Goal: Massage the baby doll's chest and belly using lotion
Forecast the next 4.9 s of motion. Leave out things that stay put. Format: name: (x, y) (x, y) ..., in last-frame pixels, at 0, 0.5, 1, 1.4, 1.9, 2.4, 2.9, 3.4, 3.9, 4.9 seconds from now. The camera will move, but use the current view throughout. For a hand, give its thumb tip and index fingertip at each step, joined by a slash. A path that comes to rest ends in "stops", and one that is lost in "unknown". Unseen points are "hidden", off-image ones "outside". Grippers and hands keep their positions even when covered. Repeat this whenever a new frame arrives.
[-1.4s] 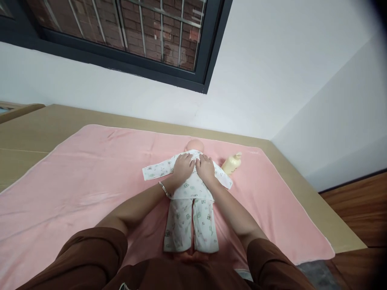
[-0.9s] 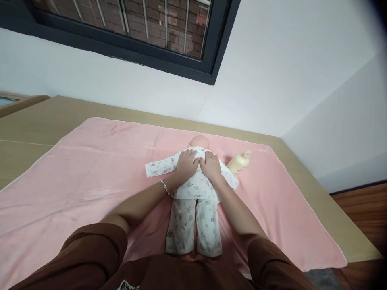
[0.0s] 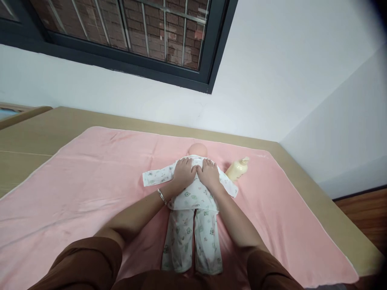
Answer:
left hand: (194, 165)/(193, 161) (194, 165)/(193, 162) (193, 165)/(193, 162) (192, 166)/(192, 171) (192, 166)/(194, 161) (190, 167)/(191, 162) (190, 167)/(191, 160) (191, 167)/(193, 160) (192, 167)/(192, 165) (193, 168)/(194, 167)
right hand: (199, 165)/(203, 160) (199, 165)/(202, 161) (199, 166)/(201, 161) (200, 167)/(198, 165) (199, 167)/(201, 160) (198, 167)/(198, 160) (198, 167)/(197, 160) (197, 168)/(199, 159) (199, 168)/(199, 164) (200, 168)/(198, 167)

